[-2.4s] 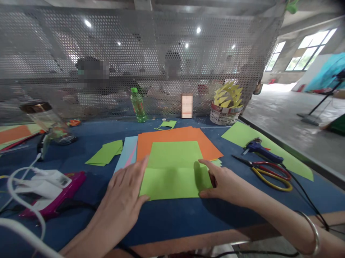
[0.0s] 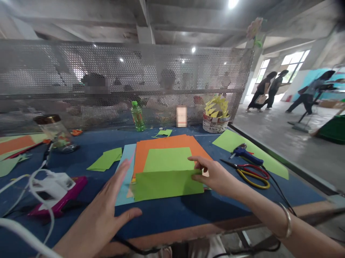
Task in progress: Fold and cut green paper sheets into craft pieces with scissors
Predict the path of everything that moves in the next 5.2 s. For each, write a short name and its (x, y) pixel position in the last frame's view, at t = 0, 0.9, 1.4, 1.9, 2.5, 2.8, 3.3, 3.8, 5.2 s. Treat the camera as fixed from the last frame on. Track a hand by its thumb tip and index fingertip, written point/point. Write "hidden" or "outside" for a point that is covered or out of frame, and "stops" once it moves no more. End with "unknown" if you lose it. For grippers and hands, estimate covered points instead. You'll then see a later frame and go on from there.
large bright green paper sheet: (170, 174) (172, 196) (171, 192) (172, 192) (173, 193) (173, 194) (173, 194) (171, 188) (171, 193)
small pale green paper square: hidden (200, 219) (199, 219) (199, 218) (200, 219) (199, 220) (201, 222) (210, 165) (210, 159)
left hand: (139, 203)/(129, 166) outside/(156, 219) unknown
right hand: (195, 177)/(188, 160) (213, 231)/(206, 226) (213, 230)/(207, 228) (211, 232)/(205, 225) (213, 233)/(205, 226) (212, 233)/(205, 227) (221, 242)/(212, 233) (224, 169)/(216, 165) (228, 218)/(204, 181)

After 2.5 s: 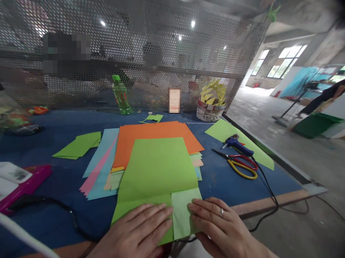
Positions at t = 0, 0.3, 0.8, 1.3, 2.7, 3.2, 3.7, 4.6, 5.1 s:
large bright green paper sheet: (159, 186) (158, 187) (158, 188) (157, 181) (155, 188) (163, 172) (160, 170) (154, 149) (157, 194)
small pale green paper square: (187, 213) (187, 213) (188, 216) (201, 156) (204, 149) stops
left hand: (158, 239)/(173, 222) (156, 241)/(174, 223) (149, 241)/(167, 225) (130, 214)/(150, 205) (120, 236)/(143, 225) (147, 182)/(158, 164) (149, 218)/(162, 185) (117, 142)/(124, 138) (138, 167)/(141, 162)
right hand: (200, 228)/(191, 220) (198, 227)/(192, 221) (208, 238)/(198, 228) (217, 161)/(208, 157) (216, 211)/(194, 174) (202, 186)/(210, 155) (176, 220)/(174, 180) (195, 126)/(189, 125) (180, 158)/(178, 137)

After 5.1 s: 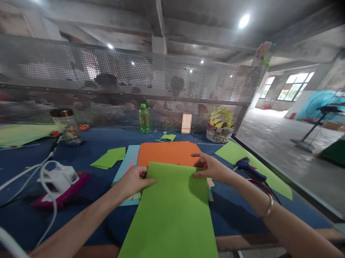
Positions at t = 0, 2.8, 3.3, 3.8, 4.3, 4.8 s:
large bright green paper sheet: (172, 208) (173, 206) (173, 210) (174, 208) (175, 214) (175, 216)
right hand: (193, 176)/(191, 156) (190, 210)/(183, 206) (188, 208)/(180, 203) (188, 198)/(179, 189) (186, 196)/(178, 192) (187, 192)/(187, 194)

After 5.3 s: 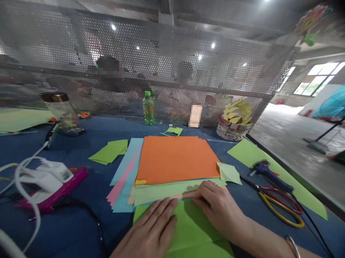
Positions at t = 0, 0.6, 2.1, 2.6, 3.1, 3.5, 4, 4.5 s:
large bright green paper sheet: (183, 231) (184, 232) (174, 229) (177, 228) (177, 232) (180, 238) (177, 239) (176, 243)
left hand: (163, 227)/(179, 218) (162, 226)/(179, 216) (154, 235)/(175, 213) unknown
right hand: (197, 197)/(199, 203) (196, 196)/(198, 203) (194, 222)/(179, 210) (204, 226)/(197, 202) (210, 230)/(208, 201) (213, 227)/(209, 199) (166, 242)/(160, 207) outside/(206, 208)

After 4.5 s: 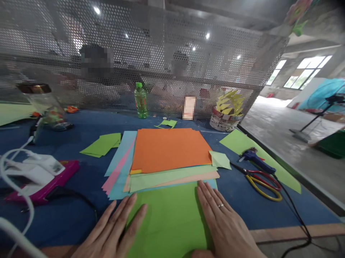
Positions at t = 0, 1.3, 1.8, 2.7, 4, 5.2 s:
large bright green paper sheet: (170, 221) (175, 221) (177, 185) (173, 191) (174, 198) (175, 194)
left hand: (143, 252)/(149, 211) (123, 248)/(150, 218) (153, 185)/(156, 181) (149, 182)/(151, 175) (144, 198)/(161, 188) unknown
right hand: (194, 251)/(198, 190) (231, 233)/(200, 200) (208, 178)/(209, 184) (201, 181)/(200, 184) (204, 189)/(191, 179) (205, 185)/(192, 180)

